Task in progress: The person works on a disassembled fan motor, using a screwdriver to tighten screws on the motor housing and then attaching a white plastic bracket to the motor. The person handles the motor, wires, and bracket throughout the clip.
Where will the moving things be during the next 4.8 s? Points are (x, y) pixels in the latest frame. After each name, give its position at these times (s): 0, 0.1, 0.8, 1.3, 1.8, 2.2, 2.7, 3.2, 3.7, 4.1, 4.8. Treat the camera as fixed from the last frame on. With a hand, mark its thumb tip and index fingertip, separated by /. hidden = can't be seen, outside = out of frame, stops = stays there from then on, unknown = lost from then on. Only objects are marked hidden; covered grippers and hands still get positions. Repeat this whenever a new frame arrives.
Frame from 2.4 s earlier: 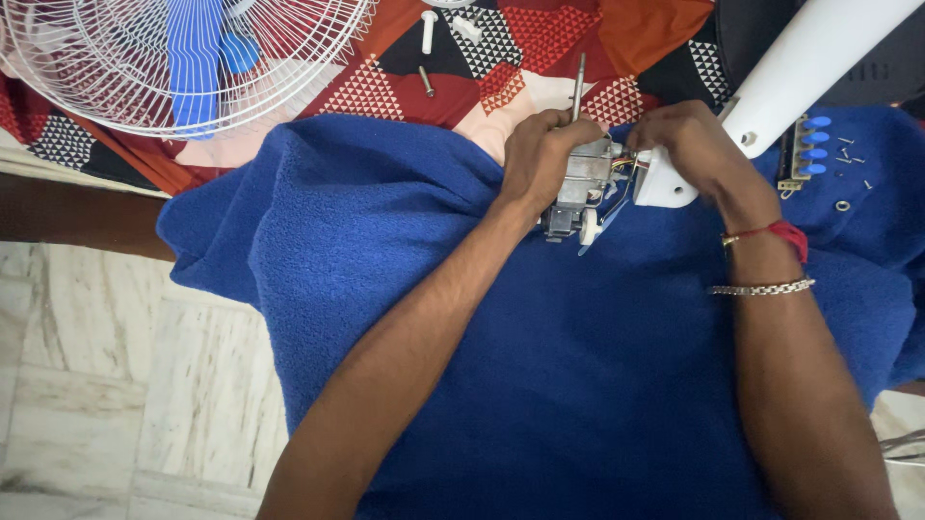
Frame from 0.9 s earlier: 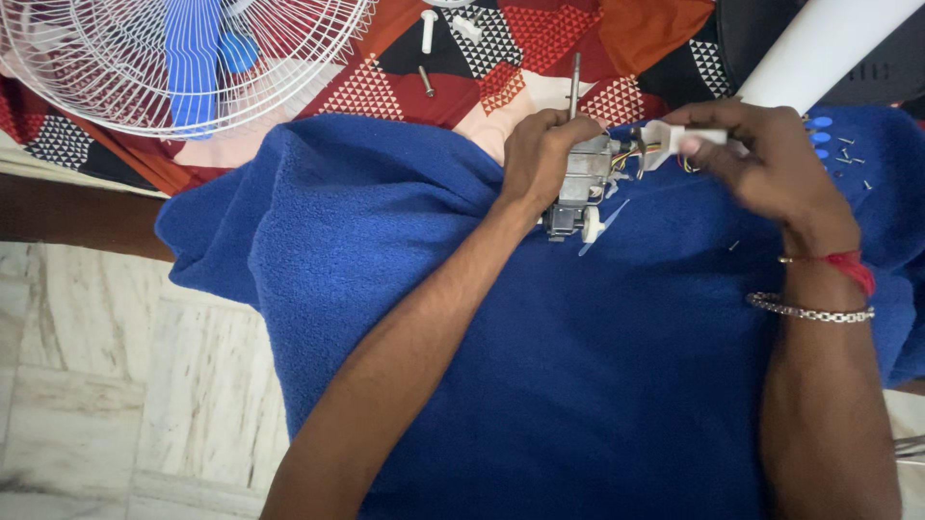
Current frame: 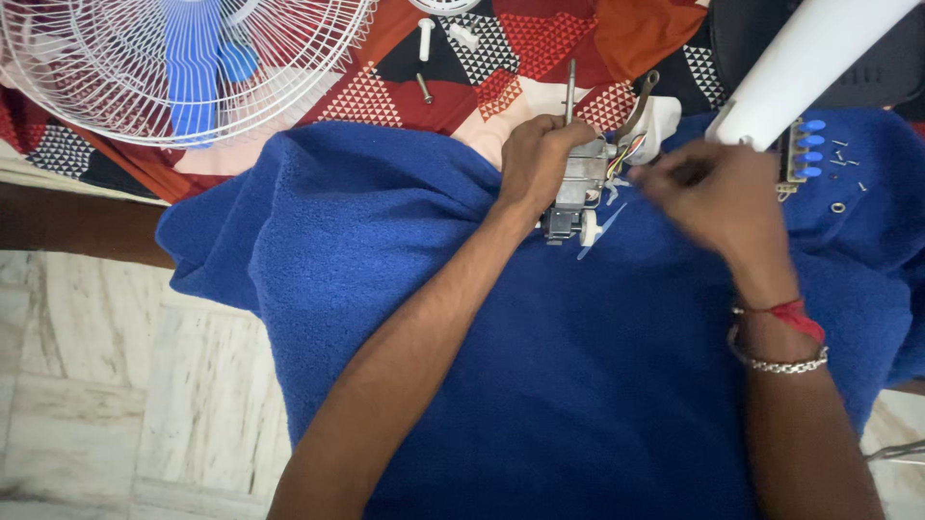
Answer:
grey metal fan motor: (578, 179) (578, 178) (560, 173) (552, 174) (556, 177) (568, 183) stops
white plastic bracket: (653, 126) (653, 126) (657, 115) (684, 128) (679, 145) (672, 125) stops
left hand: (587, 128)/(581, 137) (592, 127)/(583, 132) (570, 115)/(555, 137) (564, 113)/(563, 133) (570, 119)/(563, 133) (589, 134)/(567, 143) (595, 141)/(569, 147) (596, 149)/(570, 145) (590, 142)/(575, 143) stops
right hand: (643, 180)/(668, 181) (612, 190)/(637, 176) (647, 137)/(629, 147) (684, 122)/(673, 132) (683, 133)/(666, 146) (645, 148)/(675, 122) (643, 149)/(671, 110) (626, 162)/(651, 121) (623, 157)/(645, 124) (621, 155)/(662, 127) (638, 147)/(645, 138)

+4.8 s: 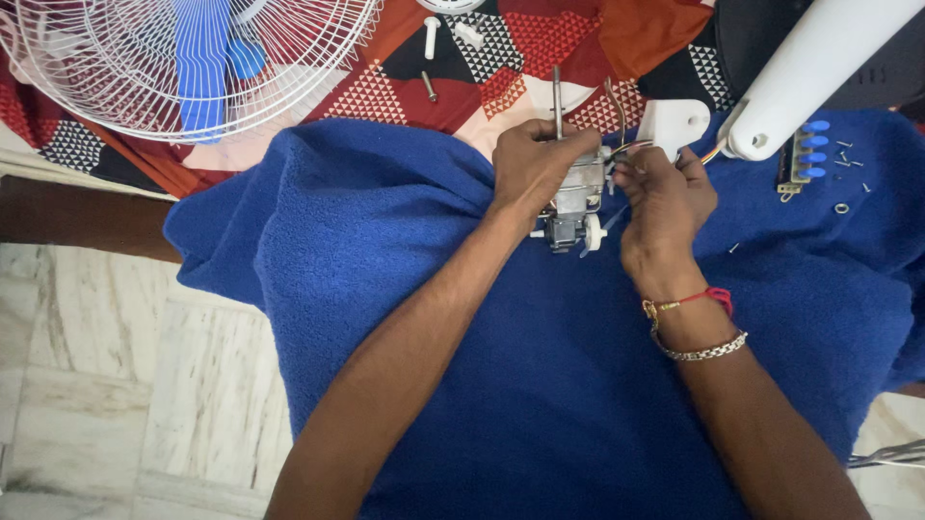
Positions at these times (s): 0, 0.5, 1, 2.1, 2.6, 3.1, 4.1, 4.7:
grey metal fan motor: (575, 185) (573, 184) (572, 186) (570, 180) (562, 177) (557, 174) (568, 170) (564, 179)
white plastic bracket: (671, 126) (672, 121) (669, 118) (661, 115) (648, 108) (647, 117) (644, 124) (649, 165)
left hand: (593, 138)/(579, 139) (589, 136)/(580, 141) (591, 137)/(579, 140) (586, 129)/(551, 118) (585, 121)/(562, 80) (601, 172)/(592, 138) (594, 200)/(589, 131) (602, 166)/(595, 144)
right hand: (641, 147)/(648, 139) (636, 151)/(654, 133) (633, 152)/(646, 134) (647, 160)/(646, 127) (644, 131)/(632, 127) (640, 148)/(631, 171) (619, 154)/(620, 126) (613, 176)/(631, 153)

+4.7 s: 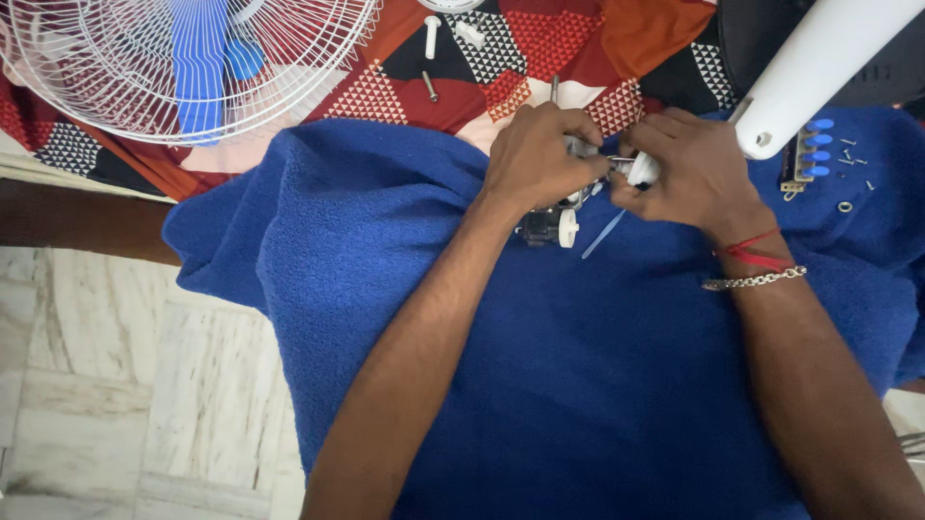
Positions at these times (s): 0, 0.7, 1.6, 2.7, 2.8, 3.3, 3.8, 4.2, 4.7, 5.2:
left hand: (602, 166)/(595, 144) (598, 172)/(596, 145) (595, 175)/(596, 150) (592, 180)/(598, 162) (597, 179)/(605, 161) (592, 175)/(600, 154) stops
right hand: (613, 175)/(630, 152) (608, 164)/(627, 147) (614, 172)/(620, 149) (621, 165)/(634, 156) (623, 159)/(634, 151) (618, 175)/(632, 152) (625, 173)/(638, 156) (623, 180)/(634, 154) (625, 160)/(633, 156) (620, 176)/(633, 154)

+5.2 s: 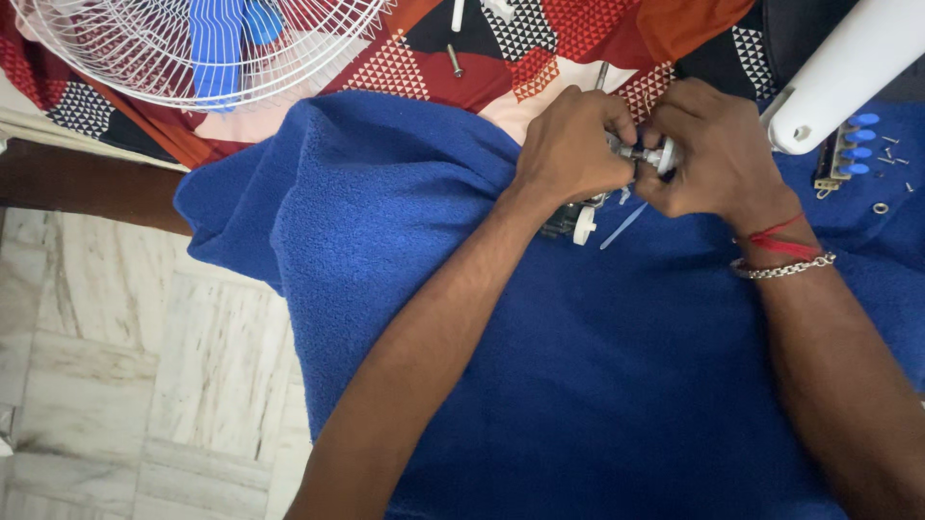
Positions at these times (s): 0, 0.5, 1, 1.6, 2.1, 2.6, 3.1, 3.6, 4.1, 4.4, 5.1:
left hand: (619, 162)/(626, 140) (626, 167)/(622, 141) (624, 163)/(625, 134) (630, 165)/(622, 135) (622, 165)/(634, 123) (565, 239)/(614, 135) (576, 236)/(603, 151) stops

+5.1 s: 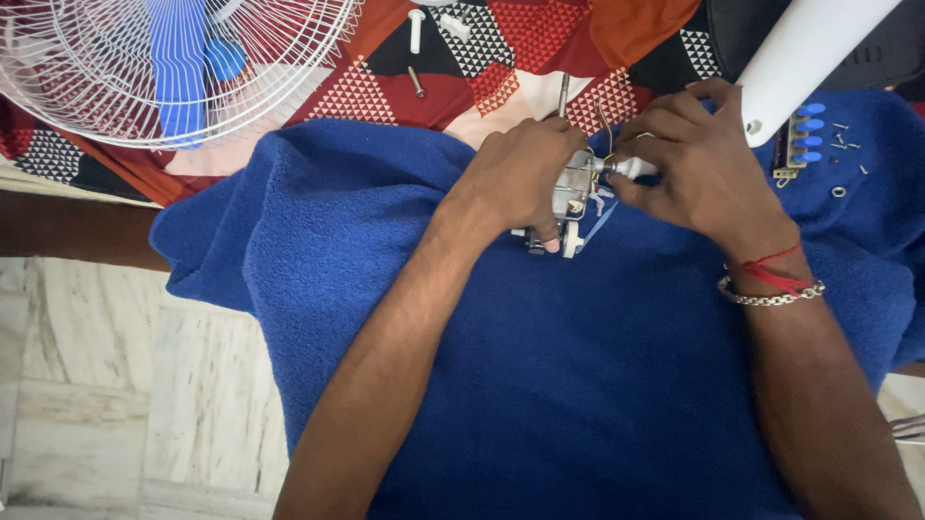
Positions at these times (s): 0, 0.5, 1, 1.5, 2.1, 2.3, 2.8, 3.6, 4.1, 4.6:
white plastic bracket: (639, 166) (638, 168) (641, 167) (643, 165) (644, 163) (643, 162) (641, 159) (651, 154) stops
left hand: (546, 247)/(572, 158) (546, 246)/(571, 159) (550, 243)/(572, 158) (546, 247)/(574, 160) (551, 248)/(573, 161) (549, 246)/(573, 158) (547, 251)/(591, 143) (571, 223)/(596, 141) stops
right hand: (611, 183)/(621, 153) (612, 179)/(621, 156) (615, 183)/(619, 158) (620, 192)/(622, 160) (615, 182)/(621, 155) (617, 180)/(621, 156) (618, 185)/(624, 152) (625, 178)/(627, 149) (624, 169)/(628, 148) (626, 176)/(624, 150)

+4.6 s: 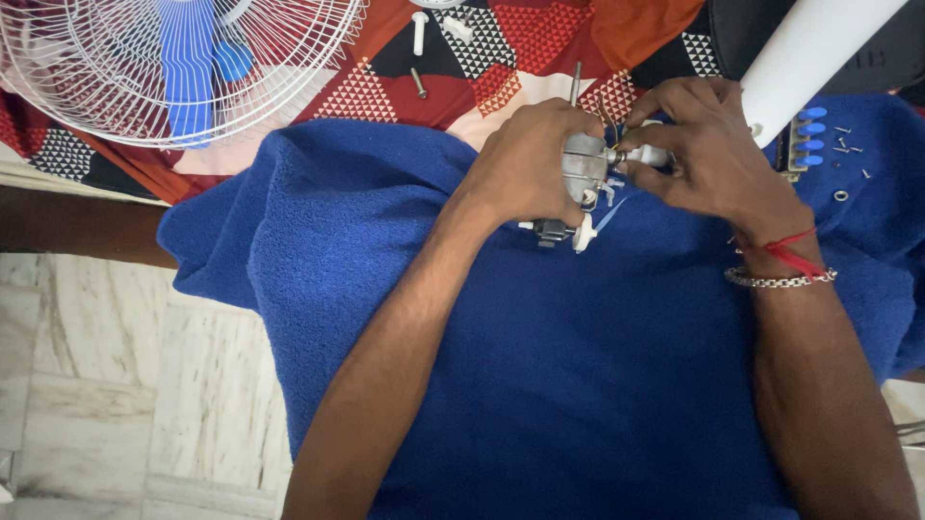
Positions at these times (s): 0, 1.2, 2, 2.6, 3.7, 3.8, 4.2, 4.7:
left hand: (575, 218)/(597, 134) (580, 224)/(610, 137) (589, 221)/(610, 128) (582, 227)/(613, 137) (603, 214)/(604, 128) (604, 222)/(608, 136) (602, 191)/(590, 118) (605, 187)/(598, 111)
right hand: (630, 175)/(627, 150) (637, 163)/(635, 153) (638, 164)/(643, 137) (642, 149)/(631, 150) (646, 155)/(632, 150) (646, 145)/(634, 149) (644, 169)/(642, 113) (658, 171)/(655, 122)

